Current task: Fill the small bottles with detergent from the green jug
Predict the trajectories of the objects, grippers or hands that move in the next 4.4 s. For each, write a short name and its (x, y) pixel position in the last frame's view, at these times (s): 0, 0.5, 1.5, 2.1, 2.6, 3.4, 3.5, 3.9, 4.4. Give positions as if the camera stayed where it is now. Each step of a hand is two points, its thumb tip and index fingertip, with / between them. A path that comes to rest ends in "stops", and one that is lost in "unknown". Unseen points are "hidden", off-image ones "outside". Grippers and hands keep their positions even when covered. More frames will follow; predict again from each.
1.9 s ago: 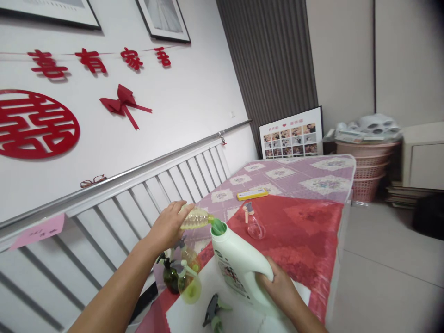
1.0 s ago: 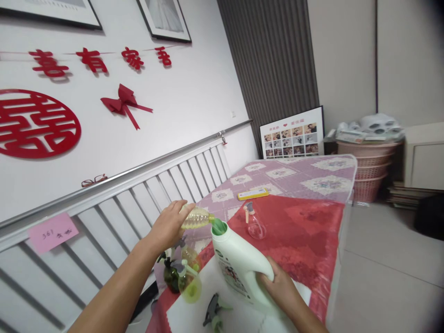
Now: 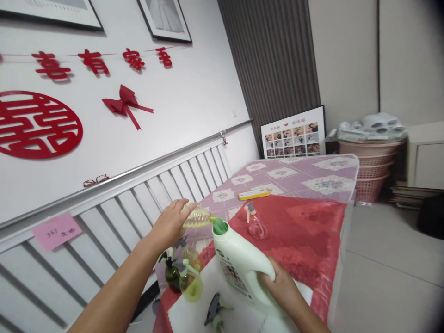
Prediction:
left hand: (180, 225)/(196, 204) (180, 224)/(196, 204) (180, 223)/(196, 204) (179, 222)/(197, 204) (179, 222)/(197, 204) (179, 220)/(198, 203) (179, 219)/(198, 203) (179, 219)/(198, 202) (180, 214)/(200, 202)

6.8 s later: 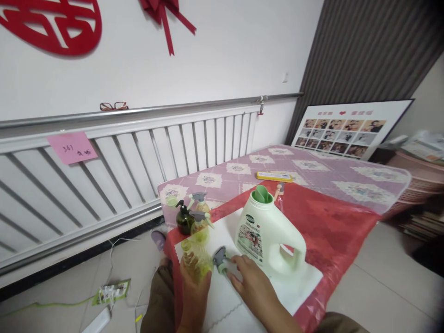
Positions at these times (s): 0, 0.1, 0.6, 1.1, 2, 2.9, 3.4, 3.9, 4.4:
ribbed clear yellow bottle: (196, 263) (197, 261) (201, 261) (206, 263) (216, 266) (222, 273) stops
grey trigger spray head: (221, 259) (221, 259) (219, 258) (234, 247) (234, 218) (231, 250) (233, 251) stops
right hand: (233, 272)/(231, 263) (229, 272)/(227, 262) (220, 270)/(222, 264) (237, 254)/(236, 256) (228, 232)/(228, 222) (229, 264)/(224, 253) (221, 263)/(226, 251) (223, 262)/(227, 254) (224, 264)/(230, 256)

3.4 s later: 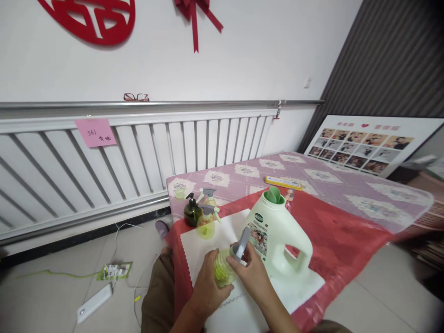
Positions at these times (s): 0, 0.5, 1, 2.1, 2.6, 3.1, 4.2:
right hand: (228, 255)/(233, 246) (230, 254)/(234, 249) (231, 256)/(236, 251) (230, 255)/(232, 246) (231, 252)/(232, 244) (229, 252)/(231, 247) (227, 281)/(231, 250)

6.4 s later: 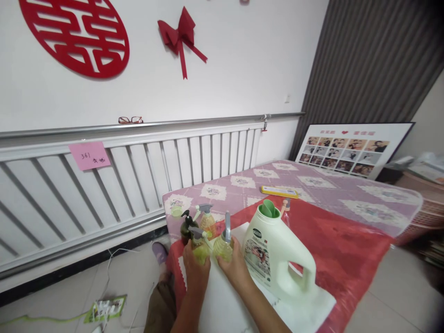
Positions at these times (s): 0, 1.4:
grey trigger spray head: (228, 228) (222, 220)
right hand: (220, 254)/(227, 234) (226, 263)/(234, 241)

